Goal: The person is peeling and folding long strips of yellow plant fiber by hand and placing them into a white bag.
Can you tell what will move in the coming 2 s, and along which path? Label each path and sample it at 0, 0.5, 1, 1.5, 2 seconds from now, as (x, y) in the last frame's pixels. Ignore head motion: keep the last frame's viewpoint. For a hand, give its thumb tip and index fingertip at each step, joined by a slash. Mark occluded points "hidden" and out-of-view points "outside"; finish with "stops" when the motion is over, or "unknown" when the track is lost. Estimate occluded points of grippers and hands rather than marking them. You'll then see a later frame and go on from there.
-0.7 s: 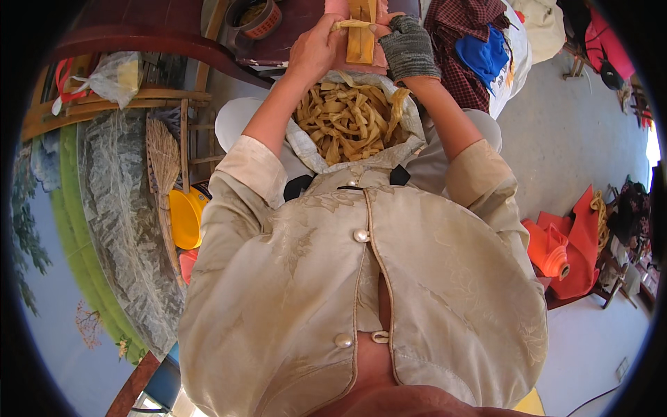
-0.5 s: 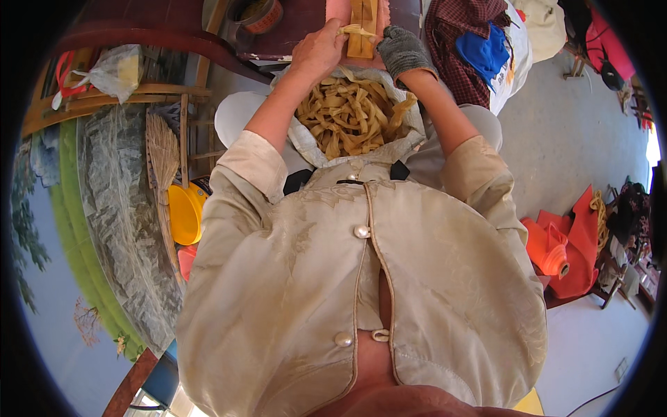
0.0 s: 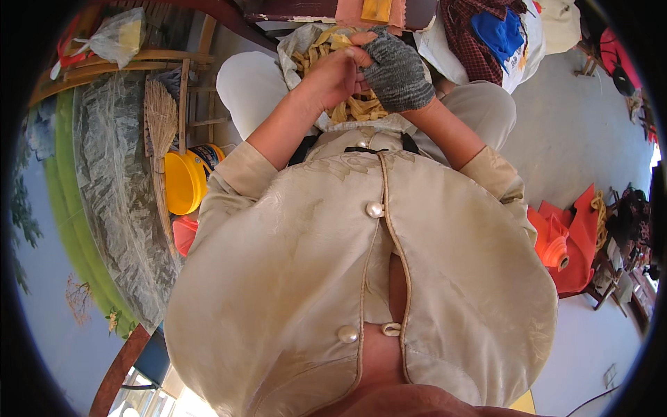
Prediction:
yellow plant fiber strip: (340, 41) (360, 38) (361, 32) (370, 24) (373, 35)
left hand: (362, 46)/(375, 57) (349, 44)/(356, 32) (352, 36)/(363, 35) (363, 33)/(362, 27) (334, 27)/(334, 15)
right hand: (353, 51)/(356, 40) (365, 47)/(362, 39) (367, 50)/(370, 35) (370, 35)/(371, 34) (400, 50)/(402, 45)

